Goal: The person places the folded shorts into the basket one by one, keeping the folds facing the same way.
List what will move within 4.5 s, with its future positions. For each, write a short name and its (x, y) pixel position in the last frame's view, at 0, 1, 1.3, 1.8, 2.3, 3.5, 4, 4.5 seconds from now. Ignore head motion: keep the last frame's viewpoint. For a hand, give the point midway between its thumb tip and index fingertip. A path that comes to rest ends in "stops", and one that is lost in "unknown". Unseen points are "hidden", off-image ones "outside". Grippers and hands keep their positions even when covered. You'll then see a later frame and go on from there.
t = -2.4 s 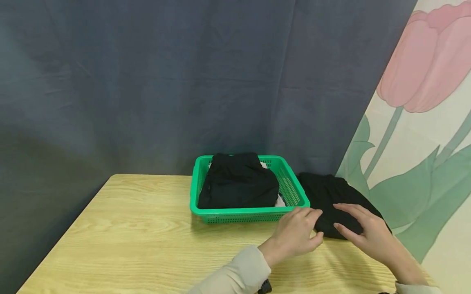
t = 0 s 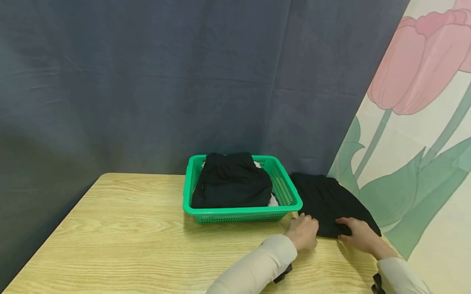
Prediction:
folded black shorts: (331, 204) (332, 207) (332, 208) (332, 214) (332, 219) (333, 224) stops
left hand: (321, 235) (315, 233) (314, 233) (312, 238) (312, 244) (311, 251) (315, 244) (311, 217)
right hand: (342, 230) (341, 236) (341, 238) (341, 244) (341, 249) (340, 255) (343, 251) (361, 219)

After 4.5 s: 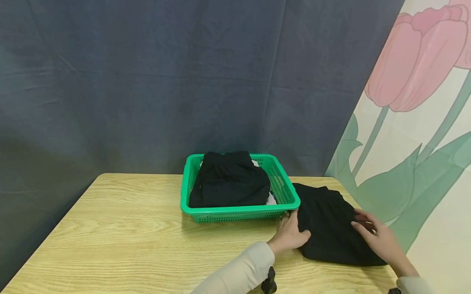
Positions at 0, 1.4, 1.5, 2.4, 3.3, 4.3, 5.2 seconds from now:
folded black shorts: (332, 225) (335, 228) (334, 228) (334, 229) (335, 231) (349, 233) (358, 229)
left hand: (309, 215) (307, 215) (307, 216) (315, 218) (318, 220) (331, 216) (338, 207)
right hand: (358, 216) (367, 222) (366, 222) (353, 224) (359, 226) (375, 223) (388, 217)

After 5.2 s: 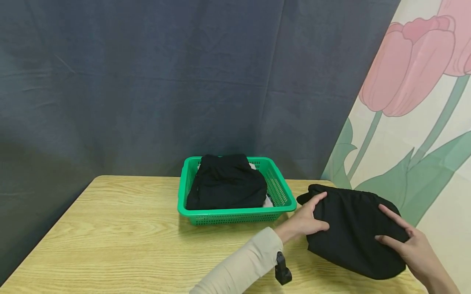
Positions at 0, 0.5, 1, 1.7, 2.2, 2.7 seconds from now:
folded black shorts: (353, 230) (355, 226) (354, 218) (341, 207) (325, 197) (307, 193)
left hand: (334, 209) (338, 205) (337, 196) (322, 184) (306, 177) (290, 172)
right hand: (382, 219) (387, 214) (389, 208) (374, 197) (359, 189) (340, 182)

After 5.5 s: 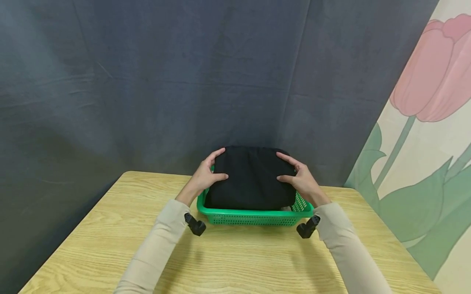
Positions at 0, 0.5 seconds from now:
left hand: (232, 162) (230, 173)

